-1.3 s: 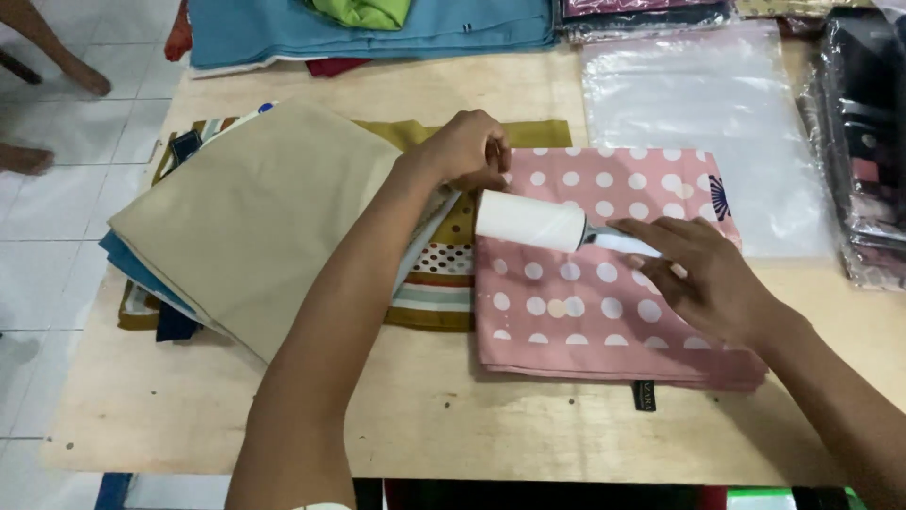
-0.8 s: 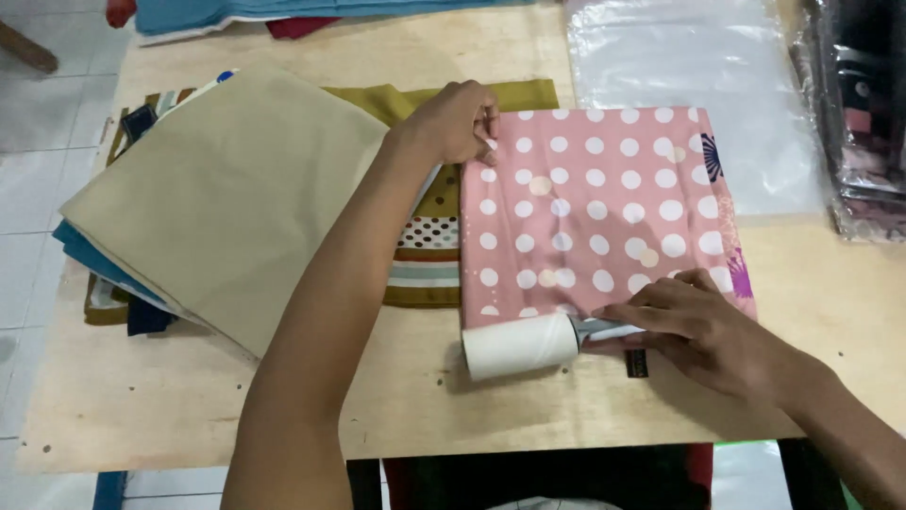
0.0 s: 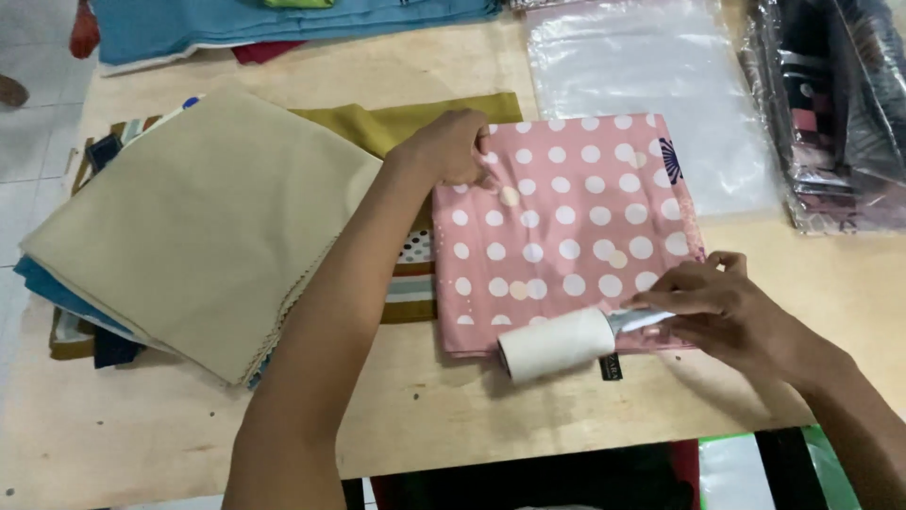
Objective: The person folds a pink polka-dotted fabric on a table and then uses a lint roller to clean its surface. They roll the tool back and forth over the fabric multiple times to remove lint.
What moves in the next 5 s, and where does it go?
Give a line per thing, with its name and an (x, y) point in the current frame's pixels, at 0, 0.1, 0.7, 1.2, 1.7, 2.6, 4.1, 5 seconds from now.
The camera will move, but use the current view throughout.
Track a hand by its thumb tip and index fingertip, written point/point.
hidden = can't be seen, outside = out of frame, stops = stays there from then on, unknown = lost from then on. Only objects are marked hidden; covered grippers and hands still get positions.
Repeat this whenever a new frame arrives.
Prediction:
white lint roller: (575, 339) (599, 364) (598, 265) (730, 194) (658, 250) (761, 228) (672, 299) (768, 262)
left hand: (496, 191)/(483, 155) (484, 188)/(489, 157) (505, 257)/(482, 195) (497, 254)/(475, 190) (509, 273)/(479, 204) stops
right hand: (660, 335)/(631, 300) (689, 358)/(660, 323) (679, 350)/(669, 291) (756, 289)/(769, 244) (713, 324)/(712, 278) (800, 323)/(809, 280) (738, 369)/(745, 329) (806, 353)/(820, 325)

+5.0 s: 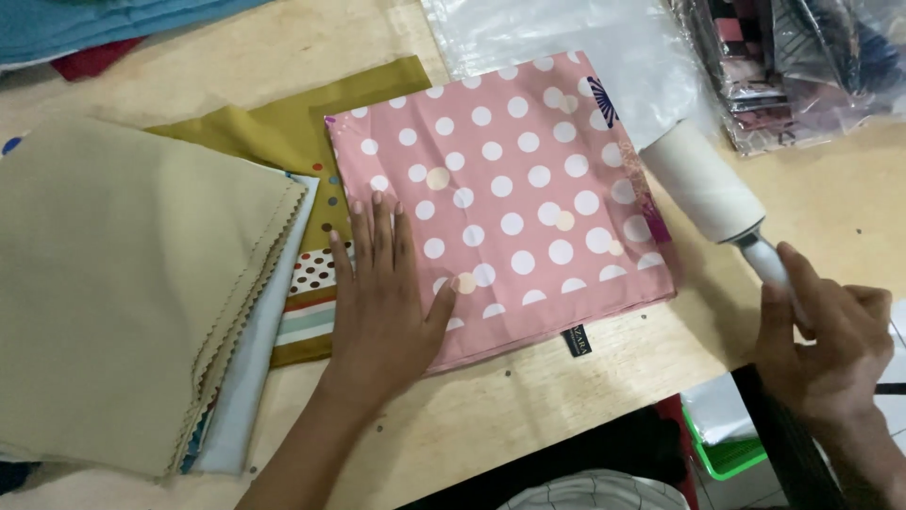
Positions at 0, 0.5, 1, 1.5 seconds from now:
white lint roller: (716, 198) (706, 203) (481, 312) (142, 99)
left hand: (454, 278)/(397, 206) (447, 276)/(399, 203) (395, 209)/(400, 155) (388, 217)/(394, 192)
right hand: (767, 287)/(777, 256) (771, 277)/(773, 245) (590, 321)/(555, 305) (284, 123)/(240, 84)

